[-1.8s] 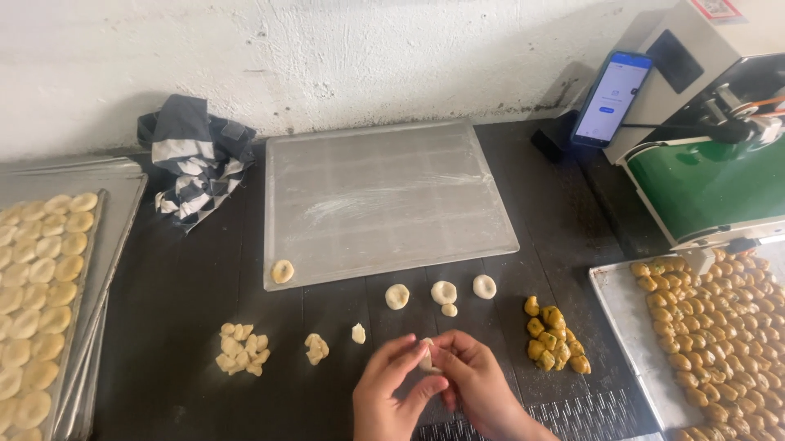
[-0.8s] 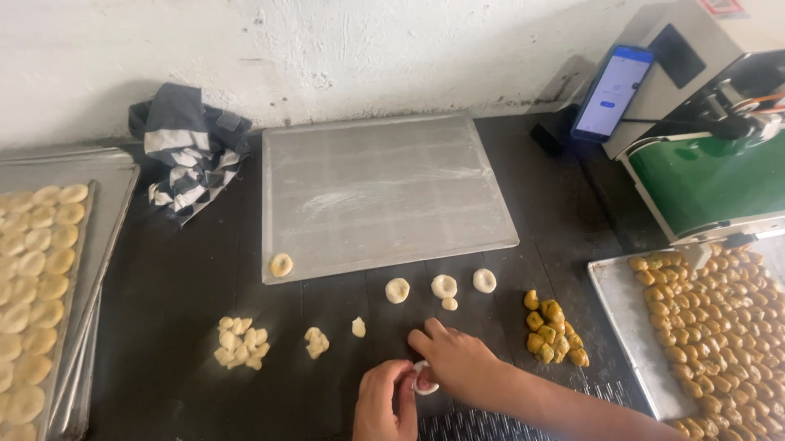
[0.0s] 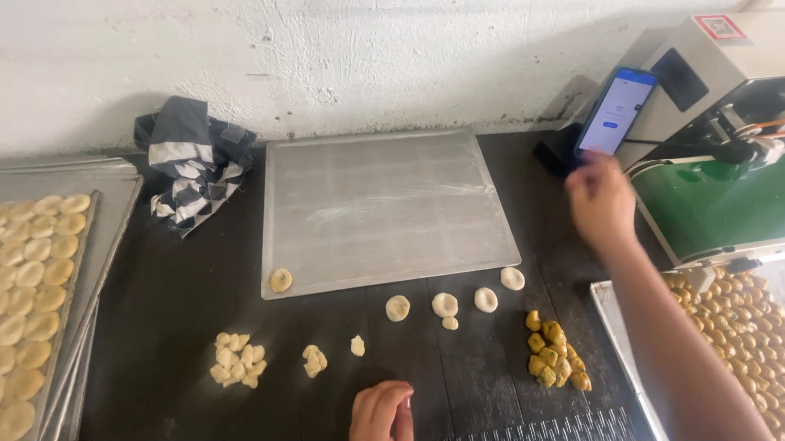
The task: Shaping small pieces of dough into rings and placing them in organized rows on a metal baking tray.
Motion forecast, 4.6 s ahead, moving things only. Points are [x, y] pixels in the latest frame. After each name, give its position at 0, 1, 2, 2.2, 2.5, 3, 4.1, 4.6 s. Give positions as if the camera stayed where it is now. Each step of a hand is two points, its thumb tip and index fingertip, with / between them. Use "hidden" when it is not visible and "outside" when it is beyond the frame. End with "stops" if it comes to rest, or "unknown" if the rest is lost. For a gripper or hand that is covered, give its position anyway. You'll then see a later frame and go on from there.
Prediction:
pale dough piece: [357, 345] [357, 345] [356, 350] [365, 350] [442, 428] [463, 337] hidden hidden
left hand: [402, 402]/[413, 397] [403, 394]/[408, 395] [354, 363]/[353, 344] [361, 355]/[367, 352] [429, 435]/[435, 425] [410, 438]/[418, 427] [347, 386]/[356, 377] [326, 371]/[321, 354]
right hand: [576, 189]/[588, 166] [605, 106]/[657, 93] [448, 386]/[440, 355] [427, 417]/[419, 391] [438, 427]/[427, 411] [453, 339]/[463, 329] [432, 404]/[434, 404] [416, 394]/[419, 414]

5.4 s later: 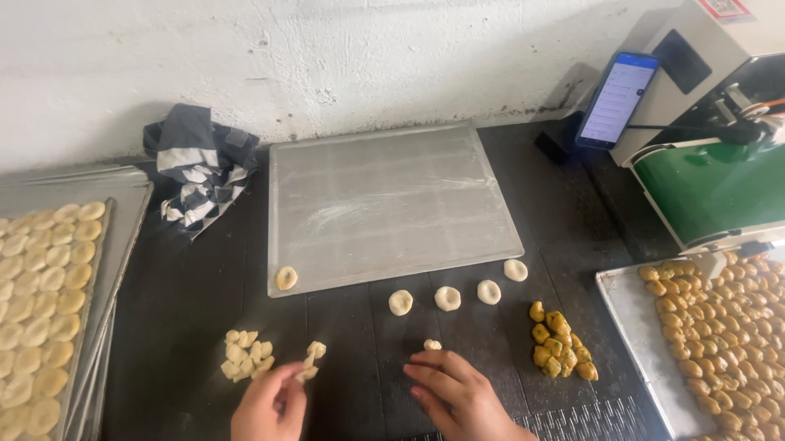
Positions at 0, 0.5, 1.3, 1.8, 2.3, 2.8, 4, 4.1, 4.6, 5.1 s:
pale dough piece: [308, 370] [396, 398] [412, 396] [400, 392] [407, 389] [401, 402] hidden hidden hidden hidden
pale dough piece: hidden hidden [338, 379] [334, 386] [331, 393] [287, 392] stops
left hand: [300, 386]/[308, 368] [400, 404]/[397, 391] [342, 384]/[338, 369] [394, 401]/[398, 392] [329, 404]/[340, 374] [317, 388]/[318, 375] [330, 406]/[335, 394] [329, 408]/[334, 395] [336, 410]/[338, 396] [345, 419]/[357, 408]
right hand: [415, 390]/[405, 371] [404, 405]/[396, 390] [405, 401]/[393, 390] [408, 394]/[406, 392] [415, 386]/[409, 388] [407, 400]/[405, 397] [594, 184]/[619, 142] [593, 180]/[619, 141] [590, 180]/[618, 139] [569, 214]/[558, 198]

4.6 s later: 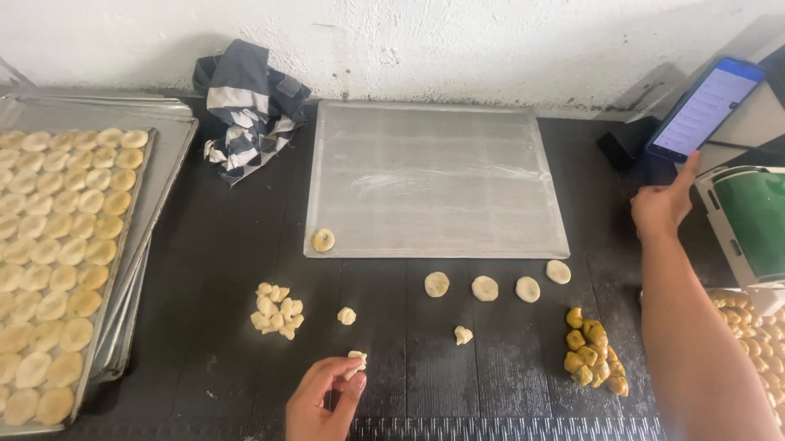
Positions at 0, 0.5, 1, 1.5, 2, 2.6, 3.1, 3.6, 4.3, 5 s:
pale dough piece: hidden hidden [463, 368] [424, 385] [420, 384] [417, 382] [416, 388] [408, 391] [433, 380] hidden
small dough scrap: hidden [376, 393] [380, 358] [384, 326] stops
left hand: [362, 379]/[364, 365] [368, 388]/[381, 380] [421, 372]/[416, 348] [351, 375]/[365, 355] [427, 416]/[420, 372] [423, 431]/[421, 380] [409, 377]/[411, 376] [407, 399]/[406, 377] [437, 394]/[431, 367] [420, 394]/[421, 368]
right hand: [654, 192]/[697, 153] [628, 223]/[617, 205] [460, 373]/[443, 362] [427, 393]/[423, 371] [420, 421]/[420, 382] [567, 329]/[564, 311] [430, 386]/[428, 376] [413, 390]/[409, 381] [433, 369]/[428, 371] [424, 385]/[421, 370]

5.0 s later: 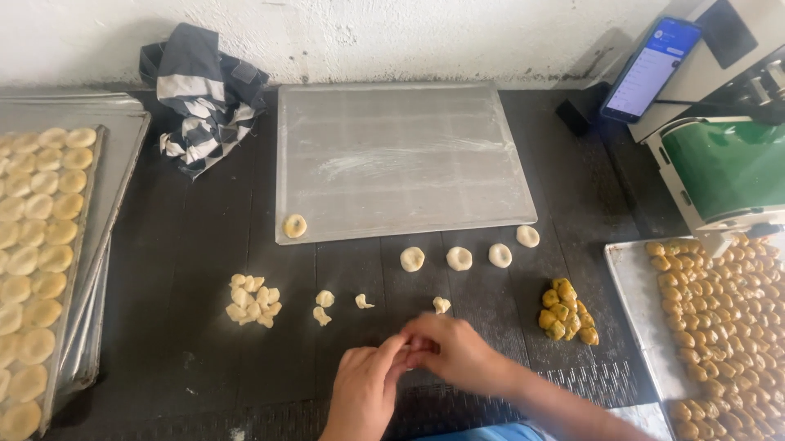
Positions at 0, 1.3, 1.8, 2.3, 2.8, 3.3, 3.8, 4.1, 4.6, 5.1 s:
pale dough piece: [442, 305] hidden [417, 344] [416, 344] [416, 344] [416, 344] [416, 346] [421, 350] [417, 338] [417, 347]
yellow filling lump: hidden hidden hidden hidden [573, 291] [524, 293] [420, 337] [426, 349] hidden hidden
left hand: [405, 365]/[404, 340] [391, 362]/[397, 356] [425, 384]/[410, 334] [421, 382]/[418, 343] [416, 380]/[416, 348] [409, 357]/[404, 335] [408, 357]/[410, 349] [415, 358]/[418, 344] [430, 356]/[418, 331] [411, 351]/[414, 335]
right hand: [408, 355]/[403, 341] [432, 315]/[429, 301] [419, 382]/[416, 339] [552, 292]/[556, 280] [580, 300]/[568, 279] [527, 306]/[518, 287] [426, 342]/[415, 325] [425, 355]/[419, 332] [420, 334]/[422, 335] [430, 348]/[412, 324]

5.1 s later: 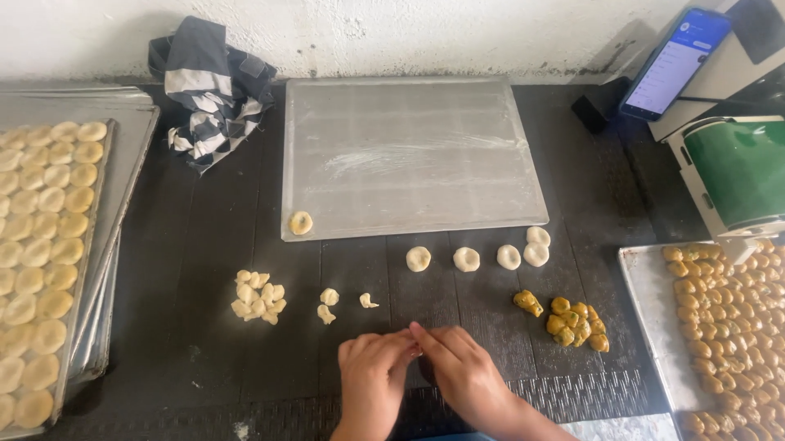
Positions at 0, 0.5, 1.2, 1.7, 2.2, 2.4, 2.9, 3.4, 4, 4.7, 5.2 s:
pale dough piece: [420, 349] [420, 356] [381, 286] stops
small dough scrap: [368, 300] [368, 300] [375, 319] [397, 340] [417, 358] [417, 358] [417, 358] [417, 360] [416, 362] [410, 351] [416, 354]
left hand: [415, 353]/[418, 337] [399, 354]/[403, 324] [375, 335]/[376, 319] [434, 398]/[418, 346] [424, 402]/[419, 352] [421, 400]/[416, 355] [416, 372]/[410, 349] [401, 360]/[409, 357] [410, 368]/[412, 353] [415, 368]/[417, 355] [398, 356]/[399, 334]
right hand: [433, 352]/[415, 326] [425, 348]/[417, 329] [382, 328]/[380, 313] [425, 395]/[419, 353] [528, 322]/[528, 307] [542, 301]/[537, 295] [522, 312]/[514, 297] [429, 371]/[418, 365] [426, 372]/[412, 350] [420, 352]/[413, 346] [416, 357]/[415, 332]

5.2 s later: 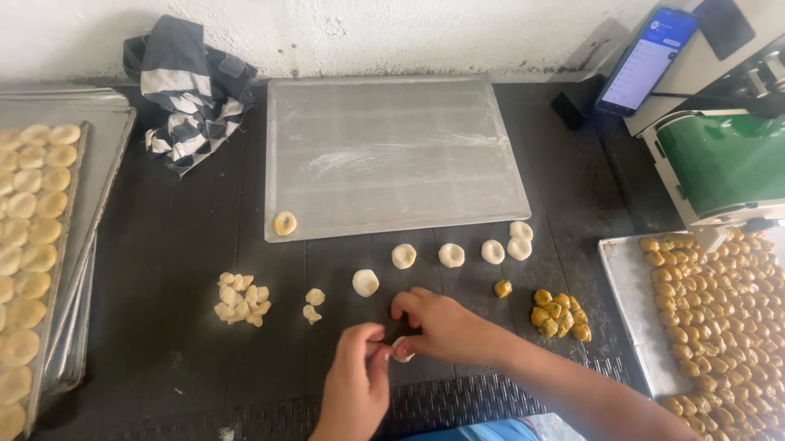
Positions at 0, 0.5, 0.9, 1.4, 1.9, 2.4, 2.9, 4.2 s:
small dough scrap: [402, 349] [412, 308] [419, 273] stops
pale dough piece: [312, 315] [317, 317] [352, 328] [399, 342] [404, 341] [395, 346] [405, 349] [402, 355]
yellow filling lump: [503, 288] [503, 288] [503, 288] [503, 288] [449, 321] [400, 346] [410, 357] hidden
left hand: [384, 352]/[384, 330] [320, 329]/[317, 307] [386, 347]/[380, 324] [411, 384]/[403, 335] [394, 342]/[396, 330] [395, 354]/[397, 339] [400, 361]/[399, 345] [388, 369]/[391, 361]
right hand: [402, 352]/[400, 327] [407, 347]/[401, 342] [396, 337]/[389, 323] [408, 374]/[402, 332] [454, 327]/[446, 303] [401, 347]/[399, 336] [410, 348]/[403, 335] [398, 355]/[405, 331]

